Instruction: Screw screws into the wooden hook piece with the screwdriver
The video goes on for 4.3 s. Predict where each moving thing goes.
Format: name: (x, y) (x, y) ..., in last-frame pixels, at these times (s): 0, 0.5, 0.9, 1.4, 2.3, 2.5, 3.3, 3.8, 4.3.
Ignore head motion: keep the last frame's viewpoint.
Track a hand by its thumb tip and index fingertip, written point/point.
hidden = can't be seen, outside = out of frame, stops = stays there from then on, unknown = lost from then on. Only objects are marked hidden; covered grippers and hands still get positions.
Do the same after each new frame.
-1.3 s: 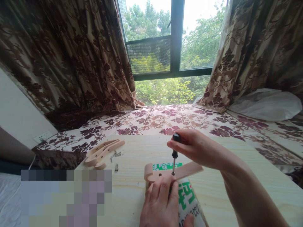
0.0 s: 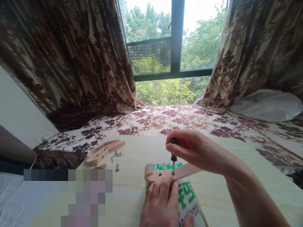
right hand: (168, 148)/(169, 153) (167, 145)/(170, 151) (167, 143)/(171, 151) (167, 146)/(173, 155) (168, 153)/(170, 157) (168, 152)/(174, 159) (166, 143)/(174, 150) (167, 145)/(173, 151) (165, 143)/(176, 150)

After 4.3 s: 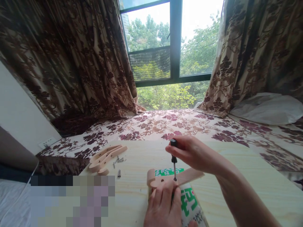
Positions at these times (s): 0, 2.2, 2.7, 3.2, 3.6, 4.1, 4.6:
right hand: (167, 148)/(178, 155) (172, 146)/(179, 151) (173, 146)/(181, 153) (172, 147)/(179, 152) (172, 145)/(180, 150) (171, 145)/(180, 151) (172, 149)/(180, 154)

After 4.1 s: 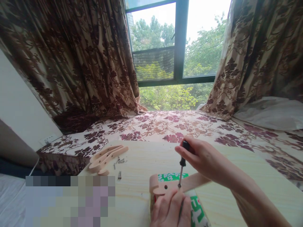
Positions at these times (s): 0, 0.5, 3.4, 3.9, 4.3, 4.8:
black-handled screwdriver: (183, 162) (183, 165) (194, 188) (193, 188) (203, 177) (188, 155)
right hand: (177, 149)/(186, 155) (177, 154)/(186, 159) (198, 198)/(183, 191) (198, 198)/(180, 187) (204, 182)/(196, 174) (186, 155)/(187, 160)

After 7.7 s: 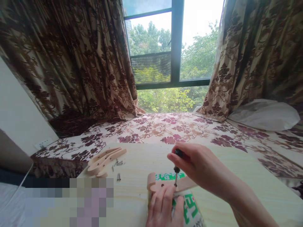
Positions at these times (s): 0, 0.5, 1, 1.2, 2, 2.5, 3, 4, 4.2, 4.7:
right hand: (170, 156)/(176, 164) (172, 152)/(178, 162) (172, 157)/(175, 164) (169, 164)/(173, 171) (170, 154)/(177, 162) (172, 154)/(177, 162) (173, 151)/(178, 159) (172, 154)/(178, 160) (170, 157)/(175, 165) (171, 155)/(176, 162)

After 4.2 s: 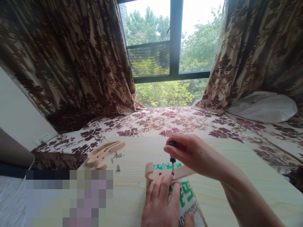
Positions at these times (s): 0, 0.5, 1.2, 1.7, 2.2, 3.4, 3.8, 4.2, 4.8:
black-handled screwdriver: (173, 158) (173, 157) (175, 154) (174, 155) (175, 153) (174, 158) (174, 155) (175, 155) (177, 153)
right hand: (166, 148)/(171, 156) (168, 146)/(172, 153) (169, 143)/(177, 151) (167, 143)/(175, 152) (168, 140)/(173, 147) (169, 152)/(172, 156) (169, 145)/(177, 152) (169, 143)/(176, 151) (171, 138)/(177, 147)

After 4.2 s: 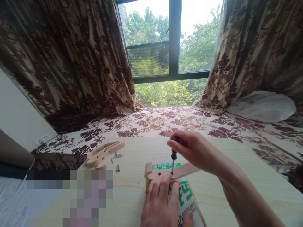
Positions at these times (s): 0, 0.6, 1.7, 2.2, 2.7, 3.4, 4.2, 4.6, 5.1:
black-handled screwdriver: (174, 154) (175, 153) (172, 160) (173, 160) (172, 160) (174, 156) (173, 157) (174, 154) (173, 157)
right hand: (168, 143)/(174, 151) (170, 138)/(176, 147) (166, 156)/(169, 160) (167, 152)/(167, 156) (166, 153)/(169, 158) (168, 146)/(173, 154) (168, 148)/(172, 152) (170, 143)/(175, 149) (170, 146)/(177, 149)

